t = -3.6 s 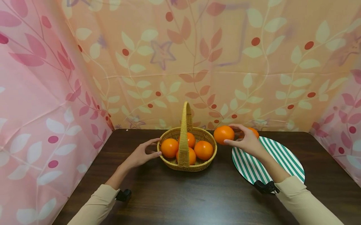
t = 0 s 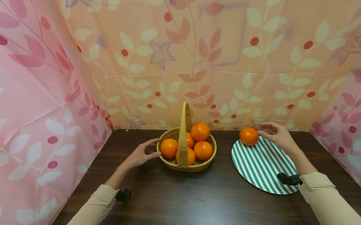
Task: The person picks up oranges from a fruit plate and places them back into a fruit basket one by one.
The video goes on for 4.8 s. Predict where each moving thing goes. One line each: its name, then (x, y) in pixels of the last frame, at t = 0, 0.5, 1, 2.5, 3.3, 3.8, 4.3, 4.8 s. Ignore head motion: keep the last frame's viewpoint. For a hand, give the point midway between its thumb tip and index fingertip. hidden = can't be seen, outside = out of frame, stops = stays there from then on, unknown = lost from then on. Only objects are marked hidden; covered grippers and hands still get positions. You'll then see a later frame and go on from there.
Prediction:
round orange: (249, 136) (249, 136) (249, 137) (239, 133) (227, 133) (216, 136) (204, 147) (199, 153)
right hand: (260, 130) (255, 130) (250, 134) (241, 131) (230, 131) (219, 135) (207, 146) (201, 154)

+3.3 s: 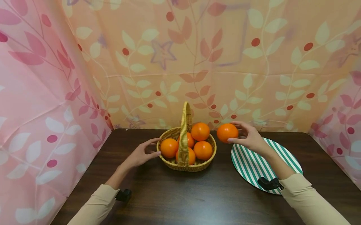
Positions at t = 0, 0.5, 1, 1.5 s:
round orange: (227, 133) (217, 136) (205, 147) (200, 153)
right hand: (230, 131) (219, 135) (207, 145) (202, 154)

